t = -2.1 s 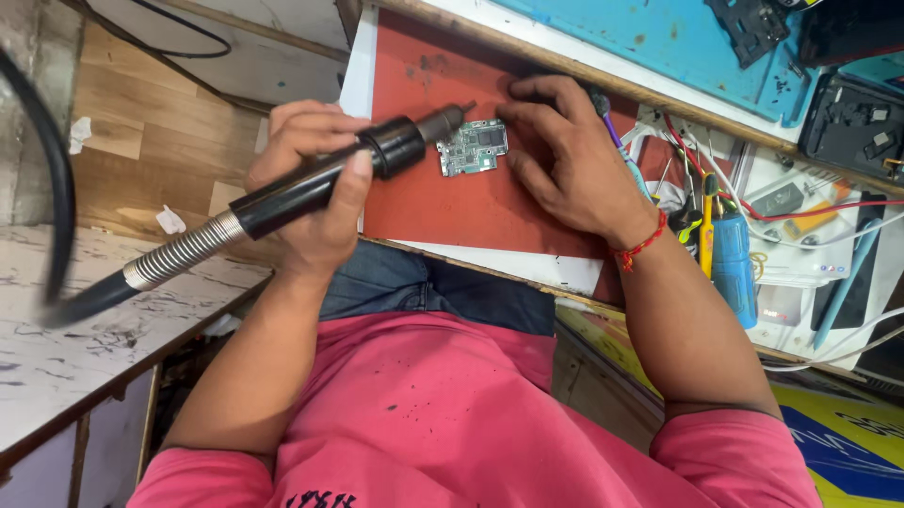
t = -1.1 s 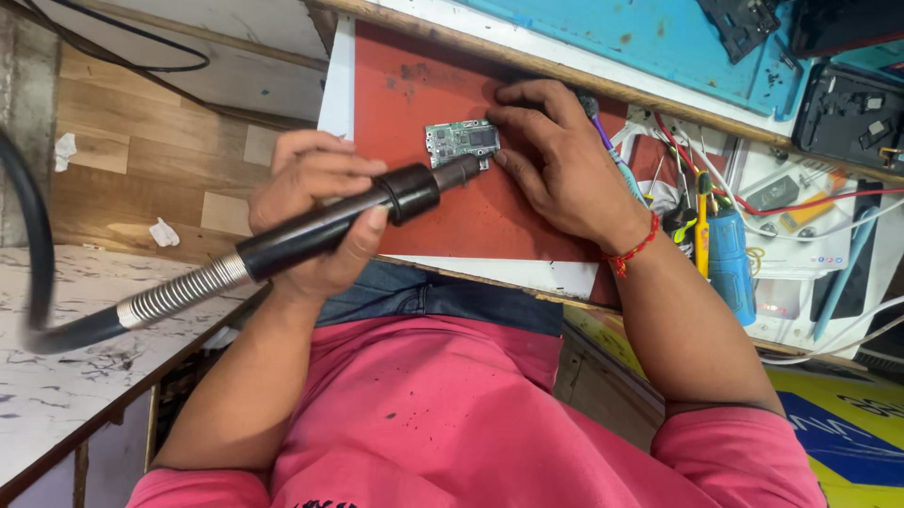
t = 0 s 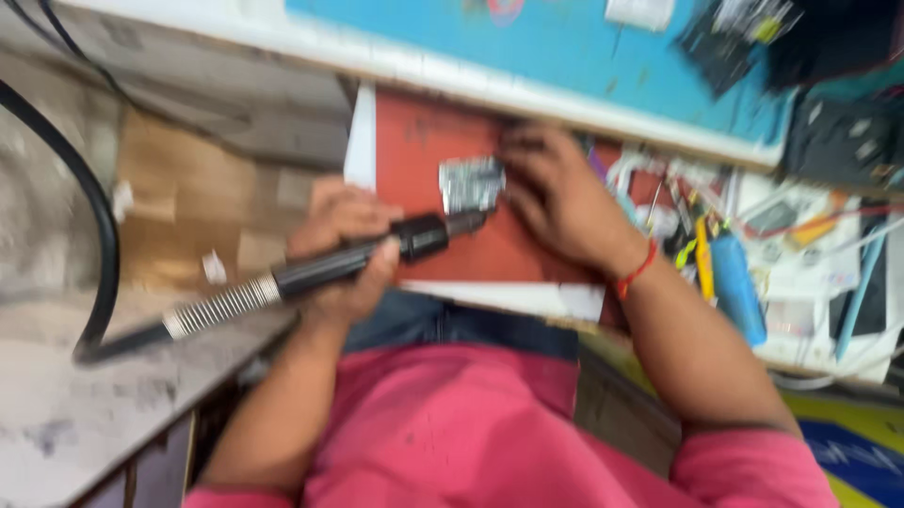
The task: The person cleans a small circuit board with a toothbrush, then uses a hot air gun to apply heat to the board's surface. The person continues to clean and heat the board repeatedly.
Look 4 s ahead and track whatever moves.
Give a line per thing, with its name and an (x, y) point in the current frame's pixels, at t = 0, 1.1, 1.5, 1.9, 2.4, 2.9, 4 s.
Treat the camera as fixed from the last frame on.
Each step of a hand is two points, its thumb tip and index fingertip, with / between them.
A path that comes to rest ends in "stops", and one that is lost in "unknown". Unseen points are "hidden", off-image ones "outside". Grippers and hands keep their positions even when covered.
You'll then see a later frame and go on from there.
left hand: (389, 233)/(374, 223) (395, 238)/(383, 225) (386, 235)/(375, 222) (381, 240)/(370, 228) (396, 242)/(391, 232) (402, 242)/(390, 236) (387, 245)/(370, 235)
right hand: (508, 196)/(501, 156) (510, 211)/(502, 166) (509, 207)/(499, 163) (501, 208)/(492, 169) (505, 210)/(489, 175) (510, 221)/(504, 187) (497, 211)/(487, 172)

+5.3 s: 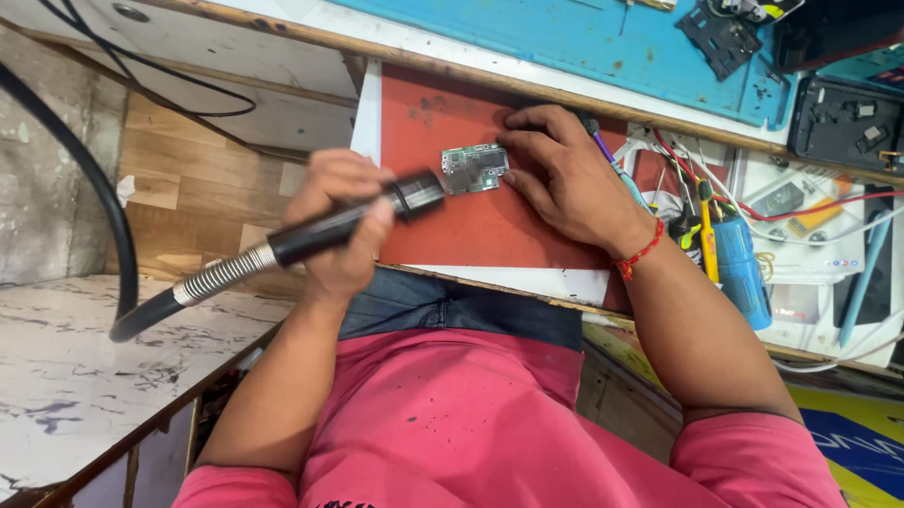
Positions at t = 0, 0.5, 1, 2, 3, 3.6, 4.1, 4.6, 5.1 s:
black hot air gun: (332, 229) (345, 241) (345, 235) (335, 232) (322, 219) (316, 215) (330, 230) (322, 220) (316, 215)
left hand: (390, 200)/(372, 189) (393, 210)/(375, 199) (396, 209)/(379, 196) (393, 213)/(374, 200) (380, 202)/(365, 188) (365, 192)/(351, 180) (386, 208)/(370, 196) (381, 191)/(363, 183) (378, 200)/(361, 188)

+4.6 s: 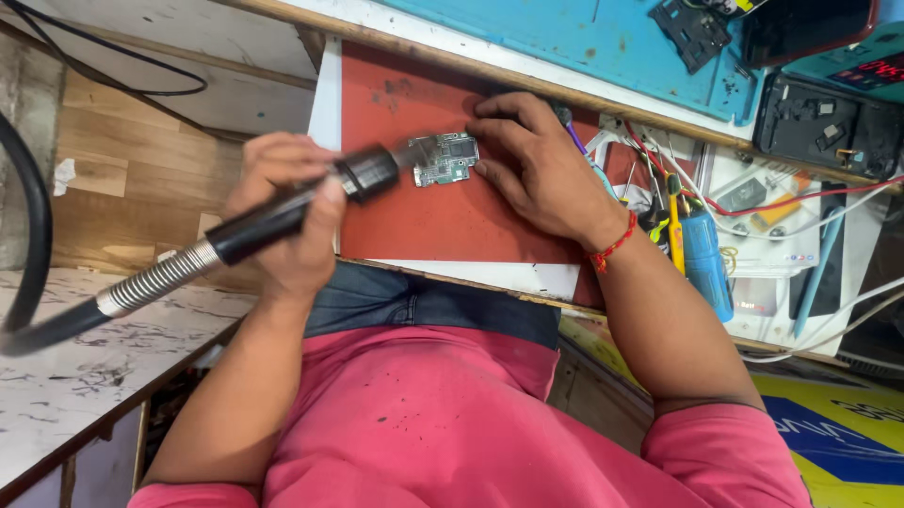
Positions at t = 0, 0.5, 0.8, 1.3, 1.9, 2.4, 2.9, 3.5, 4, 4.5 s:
black hot air gun: (282, 217) (276, 212) (290, 216) (282, 222) (269, 191) (283, 213) (288, 216) (276, 213) stops
left hand: (348, 185)/(329, 176) (345, 195)/(326, 181) (357, 193)/(335, 182) (342, 191)/(322, 177) (331, 171)/(317, 161) (353, 195)/(333, 180) (342, 182)/(320, 171) (343, 191)/(323, 177) (337, 186)/(314, 172) (337, 186)/(318, 177)

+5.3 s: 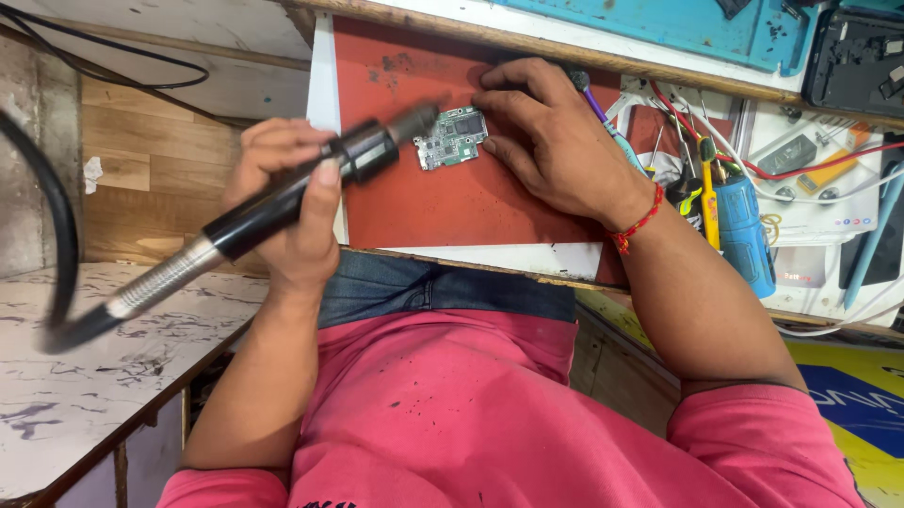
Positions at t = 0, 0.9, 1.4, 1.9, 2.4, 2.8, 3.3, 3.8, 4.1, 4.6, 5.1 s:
black hot air gun: (278, 203) (279, 209) (294, 226) (290, 213) (283, 203) (297, 216) (284, 206) (296, 217) (296, 208) (289, 201) (292, 209)
left hand: (339, 176)/(321, 165) (345, 183)/(326, 173) (351, 191)/(334, 185) (356, 186)/(335, 176) (348, 180)/(327, 166) (361, 188)/(339, 174) (348, 181)/(327, 171) (352, 187)/(333, 174) (352, 175)/(325, 159) (349, 171)/(335, 164) (349, 186)/(335, 175)

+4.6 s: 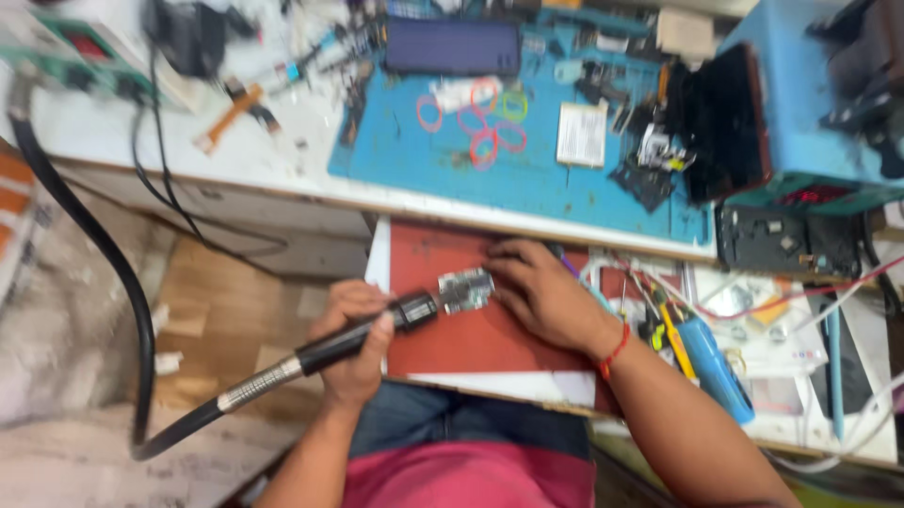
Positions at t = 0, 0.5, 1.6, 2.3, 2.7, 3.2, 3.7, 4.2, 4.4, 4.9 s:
black hot air gun: (350, 339) (350, 344) (347, 332) (345, 340) (351, 350) (337, 348) (353, 361) (346, 359) (351, 364) (342, 352)
left hand: (393, 317)/(384, 312) (391, 327)/(382, 320) (390, 323)/(376, 312) (387, 326)/(378, 318) (398, 332)/(382, 323) (383, 328)/(371, 321) (391, 328)/(375, 320) stops

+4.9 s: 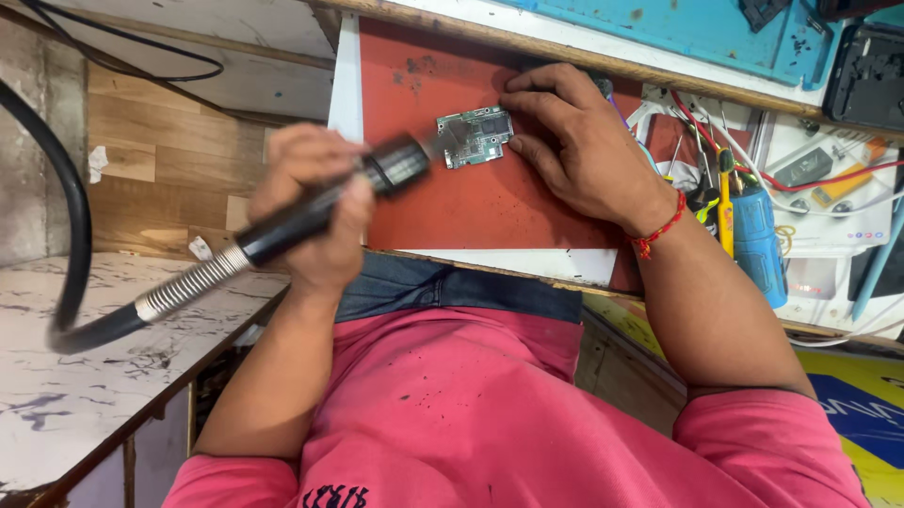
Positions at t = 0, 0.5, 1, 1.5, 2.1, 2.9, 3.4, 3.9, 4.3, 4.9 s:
black hot air gun: (311, 213) (319, 206) (338, 208) (321, 218) (322, 226) (313, 214) (333, 233) (339, 206) (320, 214) (309, 208)
left hand: (380, 190)/(355, 176) (385, 186)/(362, 169) (407, 196)/(375, 167) (377, 183)/(359, 169) (377, 193)/(360, 178) (369, 185)/(352, 172) (381, 192)/(361, 182) (398, 185)/(370, 166) (375, 178)/(355, 170) (367, 185)/(352, 176)

